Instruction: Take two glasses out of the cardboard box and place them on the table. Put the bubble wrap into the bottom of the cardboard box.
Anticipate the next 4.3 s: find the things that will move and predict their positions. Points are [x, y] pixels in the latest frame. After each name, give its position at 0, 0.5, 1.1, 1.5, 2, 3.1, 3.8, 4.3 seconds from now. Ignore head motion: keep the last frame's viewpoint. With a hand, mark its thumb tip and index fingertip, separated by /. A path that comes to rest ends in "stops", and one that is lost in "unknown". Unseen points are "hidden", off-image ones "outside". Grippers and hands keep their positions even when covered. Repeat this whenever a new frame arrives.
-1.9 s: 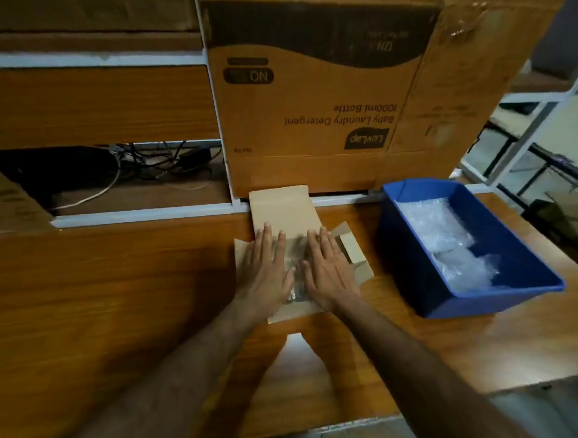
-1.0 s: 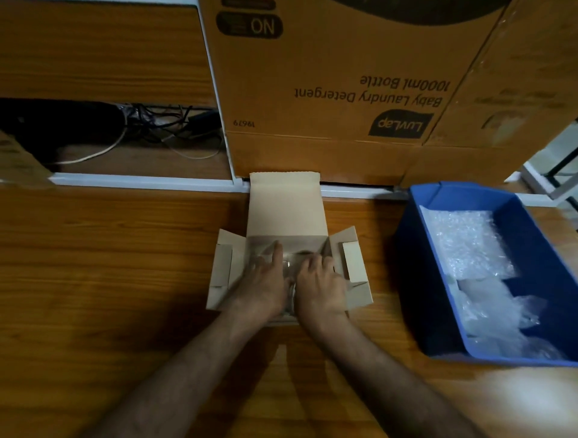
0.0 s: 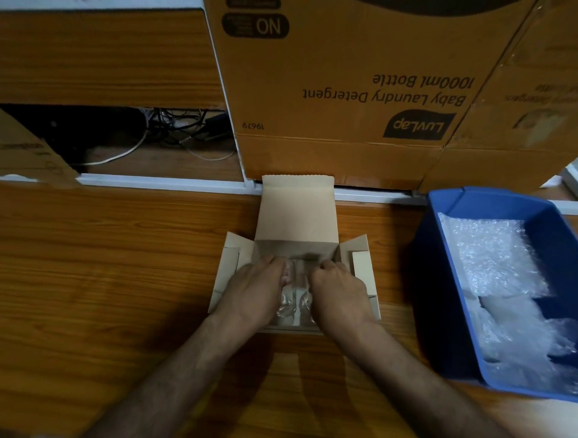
clear glass cup: [282, 291] [225, 264] [108, 298] [124, 299] [128, 266] hidden hidden hidden
clear glass cup: [312, 291] [280, 255] [143, 290] [148, 298] [152, 263] hidden [161, 268] [161, 268]
left hand: [289, 275]/[288, 274] [214, 276]/[218, 269] [80, 297]/[89, 296] [108, 278]/[109, 282] [102, 277]/[106, 272] [146, 278]/[142, 253] [376, 287]/[381, 255] [510, 280]/[502, 236]
right hand: [319, 300]/[312, 275] [290, 298]/[286, 267] [119, 291]/[132, 283] [134, 283]/[149, 270] [130, 276]/[147, 263] [165, 278]/[179, 243] [406, 301]/[434, 267] [524, 287]/[551, 259]

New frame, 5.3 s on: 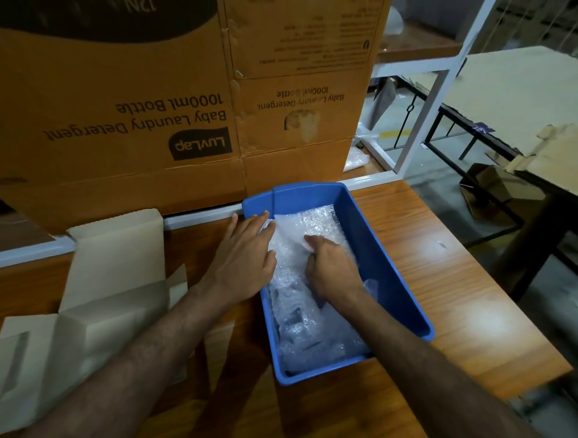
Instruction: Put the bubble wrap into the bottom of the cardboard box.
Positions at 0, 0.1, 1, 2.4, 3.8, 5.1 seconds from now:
bubble wrap sheet: [298, 237] [312, 226] [198, 249] [104, 354] [97, 370] [97, 370]
bubble wrap sheet: hidden hidden [303, 239] [303, 239] [303, 239] [286, 239]
left hand: [275, 249]/[272, 219] [278, 248]/[273, 215] [162, 262]/[178, 245] [72, 368]/[86, 349] [153, 313]/[161, 275] [267, 238]/[272, 216]
right hand: [318, 254]/[309, 234] [324, 245]/[315, 226] [250, 278]/[220, 238] [83, 405]/[90, 373] [176, 316]/[178, 278] [297, 254]/[286, 236]

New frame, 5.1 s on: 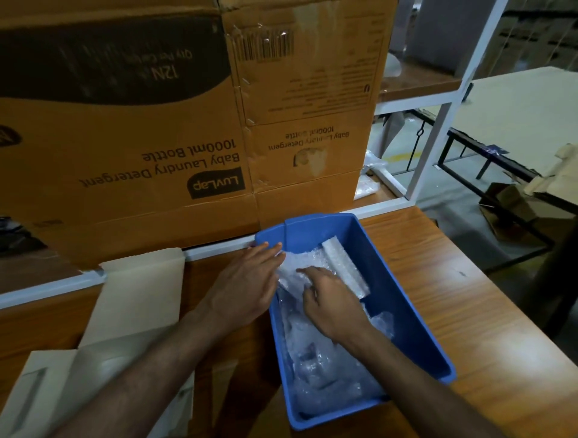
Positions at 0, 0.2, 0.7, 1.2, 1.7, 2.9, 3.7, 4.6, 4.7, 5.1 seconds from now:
bubble wrap sheet: [298, 271] [297, 280] [190, 301] [125, 365] [127, 383] [133, 393] [130, 396] [125, 399] [126, 399] [131, 399]
left hand: [279, 272]/[284, 249] [284, 268]/[290, 249] [147, 311]/[155, 298] [87, 395]/[88, 401] [104, 419]/[96, 417] [126, 413]/[129, 358] [118, 431]/[126, 374] [114, 425]/[118, 383] [108, 425]/[119, 382] [115, 432]/[132, 374]
right hand: [309, 287]/[298, 268] [314, 283]/[304, 263] [192, 351]/[179, 316] [119, 422]/[119, 380] [86, 431]/[120, 387] [148, 430]/[149, 360] [151, 424]/[156, 398] [145, 426]/[145, 375] [149, 424]/[149, 373] [151, 421]/[152, 370]

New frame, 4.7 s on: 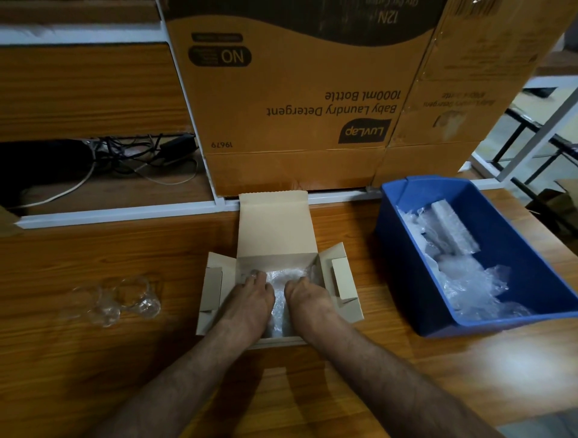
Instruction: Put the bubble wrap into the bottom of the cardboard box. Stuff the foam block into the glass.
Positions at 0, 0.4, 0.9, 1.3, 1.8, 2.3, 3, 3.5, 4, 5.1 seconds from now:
clear glass cup: [138, 297] [138, 297] [138, 297] [138, 297] [138, 297] [138, 297] [145, 297] [150, 297] [174, 280] [368, 247]
left hand: [264, 314]/[266, 285] [267, 321]/[275, 281] [266, 311]/[271, 288] [274, 303]/[274, 288] [276, 289]/[274, 270] [247, 294]/[245, 273] [127, 314]/[119, 288] [122, 332]/[117, 297] [164, 307]/[135, 262] [402, 267]/[387, 240]
right hand: [302, 317]/[295, 281] [302, 315]/[296, 280] [304, 314]/[295, 286] [310, 314]/[294, 293] [306, 304]/[294, 281] [285, 293]/[280, 272] [182, 307]/[169, 286] [139, 308]/[131, 301] [167, 298]/[155, 296] [459, 264]/[455, 238]

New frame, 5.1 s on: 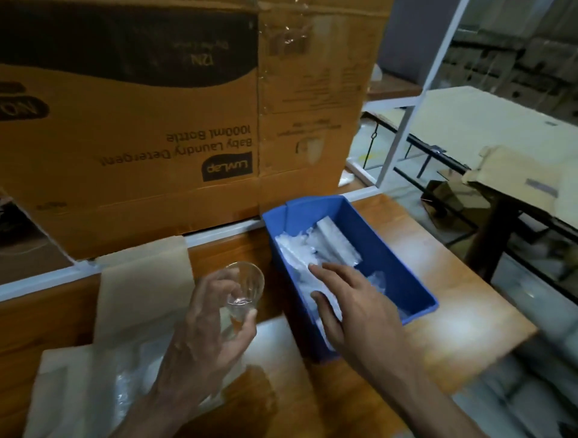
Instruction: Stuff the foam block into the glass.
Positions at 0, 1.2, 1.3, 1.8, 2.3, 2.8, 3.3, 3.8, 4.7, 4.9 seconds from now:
clear glass cup: [241, 291] [282, 278] [281, 278] [279, 279] [283, 276] [278, 273] [270, 276] [250, 287] [232, 290] [250, 291]
small white foam block: hidden [349, 279] [349, 280] [352, 282] [359, 272] [351, 252] [281, 269] [252, 283] [228, 294] [247, 298]
left hand: [256, 316]/[240, 288] [294, 306]/[276, 255] [294, 306]/[276, 255] [291, 307]/[273, 256] [296, 305]/[273, 247] [291, 302]/[269, 247] [287, 300]/[269, 249] [272, 314]/[255, 258] [255, 314]/[231, 258] [266, 317]/[246, 259]
right hand: [315, 295]/[311, 268] [353, 292]/[356, 281] [356, 286]/[350, 274] [350, 305]/[341, 284] [370, 274]/[356, 269] [343, 254]/[342, 242] [297, 275]/[276, 260] [274, 291]/[243, 285] [271, 322]/[225, 303] [326, 290]/[298, 253]

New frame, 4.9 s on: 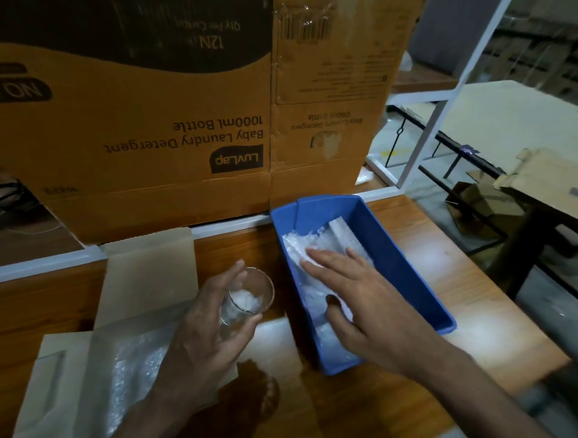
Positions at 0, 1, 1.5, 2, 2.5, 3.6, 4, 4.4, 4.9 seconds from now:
clear glass cup: [247, 295] [277, 286] [270, 283] [243, 295] [184, 317] [125, 370] [122, 373] [131, 370] [137, 363]
small white foam block: [242, 303] [273, 293] [266, 290] [235, 311] [179, 334] [126, 389] [123, 392] [132, 389] [137, 385]
small white foam block: [348, 288] [330, 283] [328, 258] [245, 293] [168, 317] [109, 365] [103, 365] [114, 360] [122, 355]
left hand: [261, 325]/[243, 261] [289, 313]/[271, 254] [284, 307]/[265, 250] [264, 317]/[241, 255] [211, 329]/[177, 269] [105, 398]/[114, 370] [128, 437]/[106, 437] [133, 432]/[114, 437] [130, 432]/[127, 401]
right hand: [328, 302]/[301, 259] [311, 290]/[323, 277] [325, 264]/[319, 251] [267, 291]/[252, 288] [214, 343]/[173, 303] [115, 358]/[128, 364] [110, 356]/[125, 362] [109, 361]/[134, 349] [127, 363]/[138, 337]

